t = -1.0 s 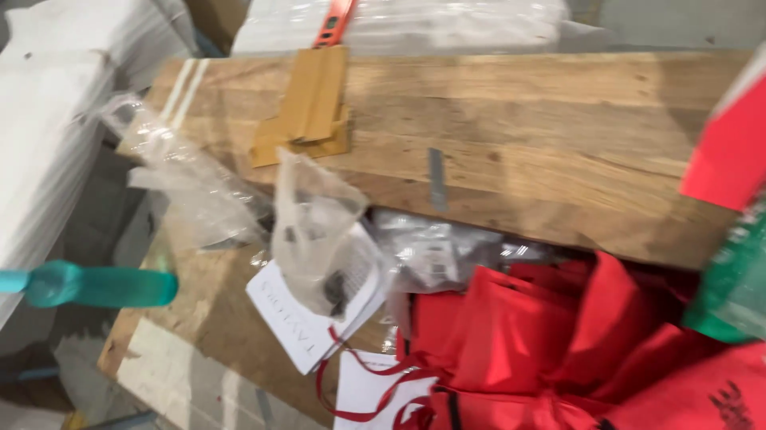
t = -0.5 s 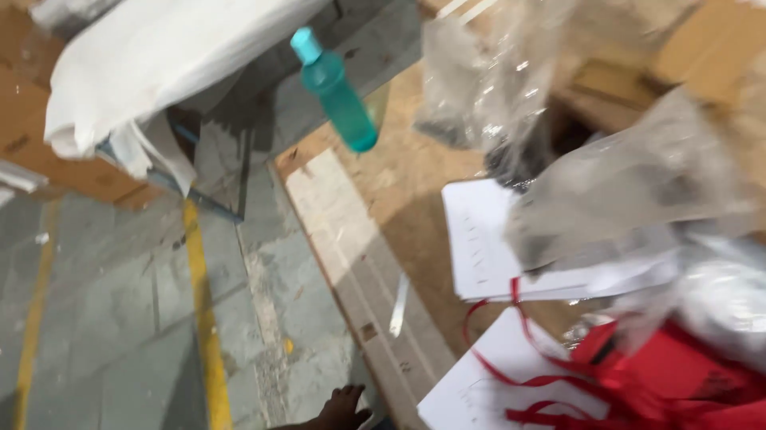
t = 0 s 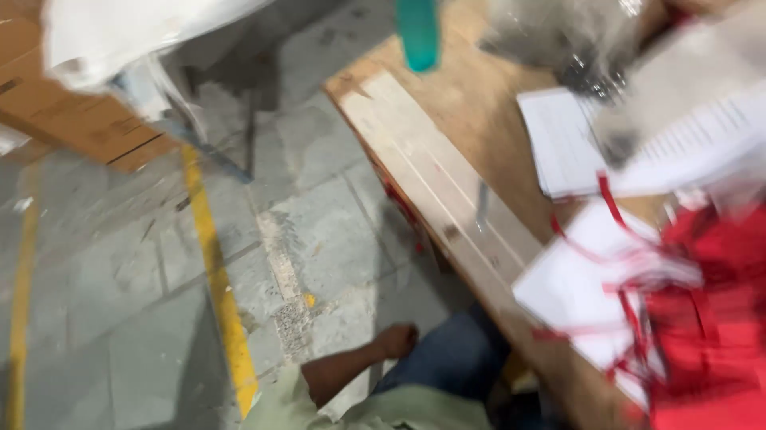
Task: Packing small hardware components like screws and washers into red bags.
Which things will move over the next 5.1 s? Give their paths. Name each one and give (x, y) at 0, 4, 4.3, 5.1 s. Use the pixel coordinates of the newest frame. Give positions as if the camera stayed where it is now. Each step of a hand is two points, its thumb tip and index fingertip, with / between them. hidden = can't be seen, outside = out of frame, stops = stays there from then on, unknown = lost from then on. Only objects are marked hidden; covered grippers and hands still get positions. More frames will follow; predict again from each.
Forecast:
right hand: (609, 411)/(624, 404) outside outside outside

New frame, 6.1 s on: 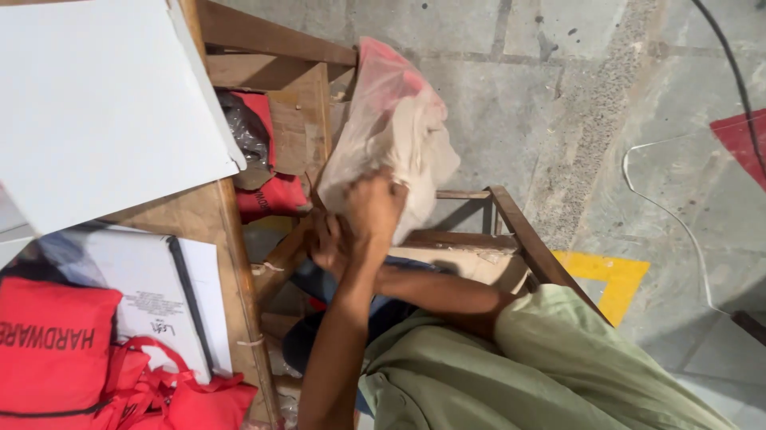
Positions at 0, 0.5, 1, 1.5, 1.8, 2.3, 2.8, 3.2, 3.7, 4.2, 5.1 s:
large translucent plastic sack: (389, 143) (400, 157) (407, 165) (395, 162) (380, 156) outside stops
red zippered hardware pouch: hidden hidden hidden hidden hidden (487, 119) (422, 327) (339, 415) outside outside outside
left hand: (399, 190)/(393, 178) (356, 236)/(360, 212) (340, 246)/(351, 223) (307, 217)/(303, 187) (320, 211)/(317, 182) (351, 306)/(342, 284) (413, 332)/(377, 287) outside outside outside outside
right hand: (367, 294)/(349, 271) (458, 202)/(444, 197) (470, 109)/(489, 91) (483, 121)/(482, 93) (491, 113)/(508, 71) (483, 123)/(484, 130) (431, 275)/(412, 290) (351, 364)/(336, 348) outside outside outside

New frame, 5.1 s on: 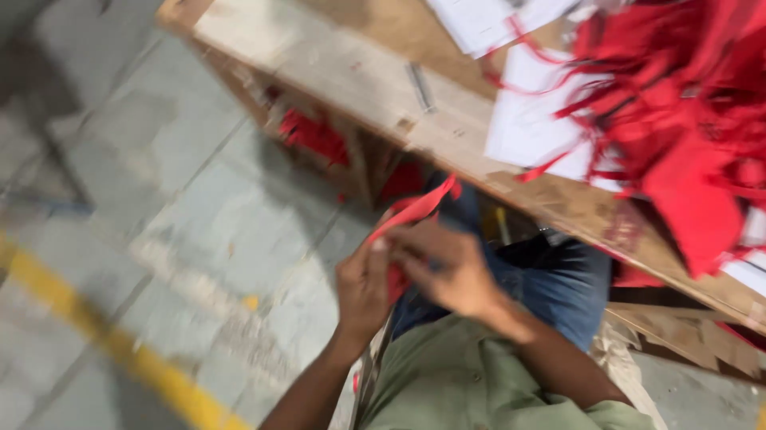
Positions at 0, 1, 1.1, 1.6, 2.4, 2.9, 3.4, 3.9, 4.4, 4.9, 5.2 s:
red zippered hardware pouch: (405, 233) (372, 240) (365, 246) (388, 246) (399, 252) (409, 254) (399, 257) (389, 267) stops
folded white paper: hidden (380, 238) (374, 246) (397, 227) (404, 239) (419, 234) (411, 238) (493, 110) (375, 98) hidden hidden
left hand: (375, 241)/(385, 223) (350, 224)/(362, 238) (340, 221)/(359, 221) (369, 220)/(384, 203) (389, 254)/(392, 227) (414, 270)/(391, 214) (404, 275)/(397, 251) (372, 269)/(367, 245) (372, 280)/(359, 259) (382, 271)/(362, 241) (340, 273)/(348, 239)
right hand: (401, 254)/(393, 229) (392, 254)/(387, 224) (387, 259)/(389, 240) (419, 232)/(406, 223) (425, 248)/(418, 236) (434, 235)/(438, 232) (443, 244)/(437, 229) (542, 82)/(543, 82) (423, 83)/(424, 69) (416, 256)/(390, 231) (429, 269)/(400, 248)

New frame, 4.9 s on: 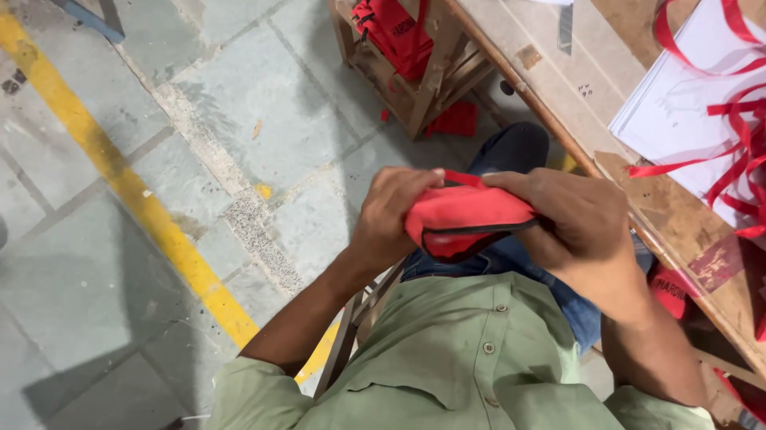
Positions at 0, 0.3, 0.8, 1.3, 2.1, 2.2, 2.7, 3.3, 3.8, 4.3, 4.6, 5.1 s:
red zippered hardware pouch: (469, 215) (484, 222) (474, 222) (486, 207) (486, 209) (476, 210) (504, 216) (532, 218) (548, 225) (551, 225) (524, 224) (530, 226)
left hand: (443, 215)/(439, 177) (405, 205)/(418, 168) (422, 187)/(438, 152) (397, 166)/(446, 156) (392, 162)/(466, 159) (387, 162)/(459, 149) (403, 169)/(461, 150) (423, 171)/(465, 164) (438, 172)/(479, 191) (452, 168)/(489, 190) (460, 171)/(476, 159) (465, 176)/(484, 164)
right hand: (511, 217)/(496, 178) (529, 238)/(514, 205) (532, 244)/(547, 255) (520, 216)/(551, 205) (491, 218)/(527, 198) (482, 241)/(526, 218) (499, 282)/(473, 239) (487, 237)/(479, 224) (499, 231)/(476, 212) (500, 236)/(480, 217) (497, 235)/(480, 214) (494, 224)/(485, 203)

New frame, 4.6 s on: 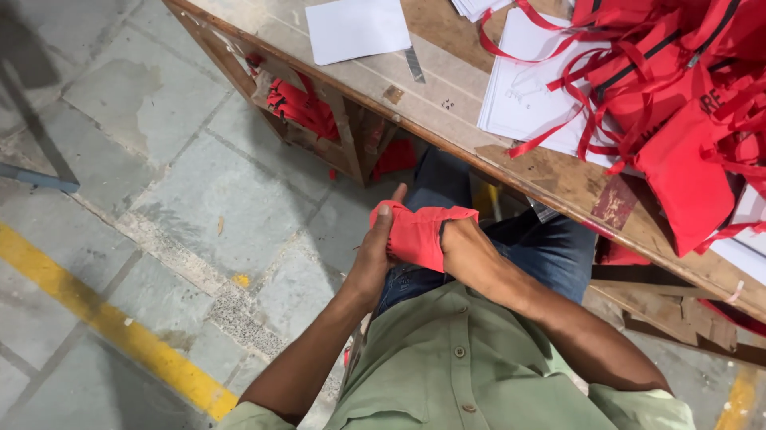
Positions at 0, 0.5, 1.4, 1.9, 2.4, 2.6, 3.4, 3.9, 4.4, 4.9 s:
red zippered hardware pouch: (419, 234) (426, 233) (402, 218) (319, 95) outside outside (307, 5) stops
small black screw: hidden hidden (453, 238) (468, 203) (466, 162) (467, 146) (429, 117) (407, 99) (411, 95) (410, 101)
left hand: (379, 206)/(401, 190) (382, 208)/(407, 193) (345, 206)/(376, 187) (271, 133)/(308, 102) outside outside (400, 89)/(404, 68) (403, 112)/(397, 98) (408, 109)/(404, 97) (406, 113)/(403, 103)
right hand: (435, 250)/(413, 236) (428, 241)/(413, 225) (464, 247)/(477, 203) (476, 213)/(482, 182) (477, 170)/(478, 155) (478, 156)/(479, 141) outside outside outside outside

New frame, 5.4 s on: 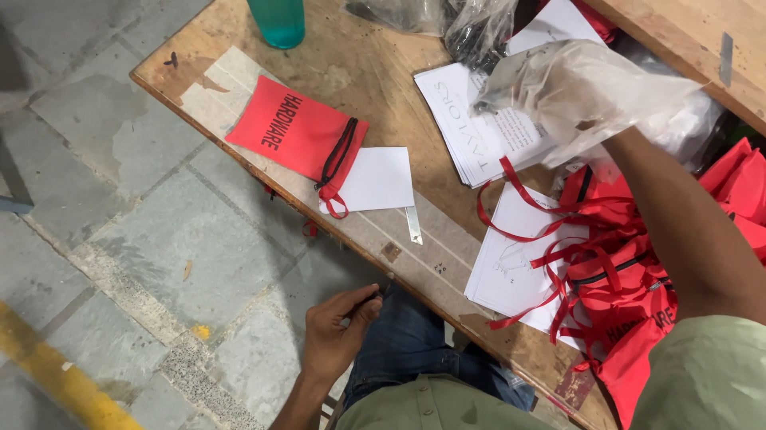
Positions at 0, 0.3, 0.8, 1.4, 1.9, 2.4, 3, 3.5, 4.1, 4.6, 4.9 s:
small black screw: (388, 284) (384, 284) (383, 282) (403, 292) (434, 346) outside outside outside outside (468, 422) (421, 418)
small clear plastic bag of screws: (580, 98) (557, 98) (552, 100) (550, 114) (559, 160) (559, 160) (559, 160) (559, 160) (559, 160) (559, 160) (562, 142)
small black screw: hidden hidden hidden hidden (477, 340) (476, 422) outside outside outside hidden hidden
left hand: (378, 304)/(375, 286) (377, 305)/(374, 288) (374, 301)/(376, 286) (394, 296)/(406, 283) (427, 353)/(440, 332) outside/(470, 406) outside outside/(504, 427) outside/(502, 425) (460, 428)/(471, 406) (415, 425)/(423, 403)
right hand: (560, 117)/(555, 109) (552, 144)/(548, 135) (557, 129)/(553, 120) (569, 144)/(564, 134) (493, 354)/(481, 335) (494, 428)/(479, 410) outside/(510, 428) outside/(507, 428) outside/(505, 421) (569, 252)/(564, 252) (565, 165)/(564, 169)

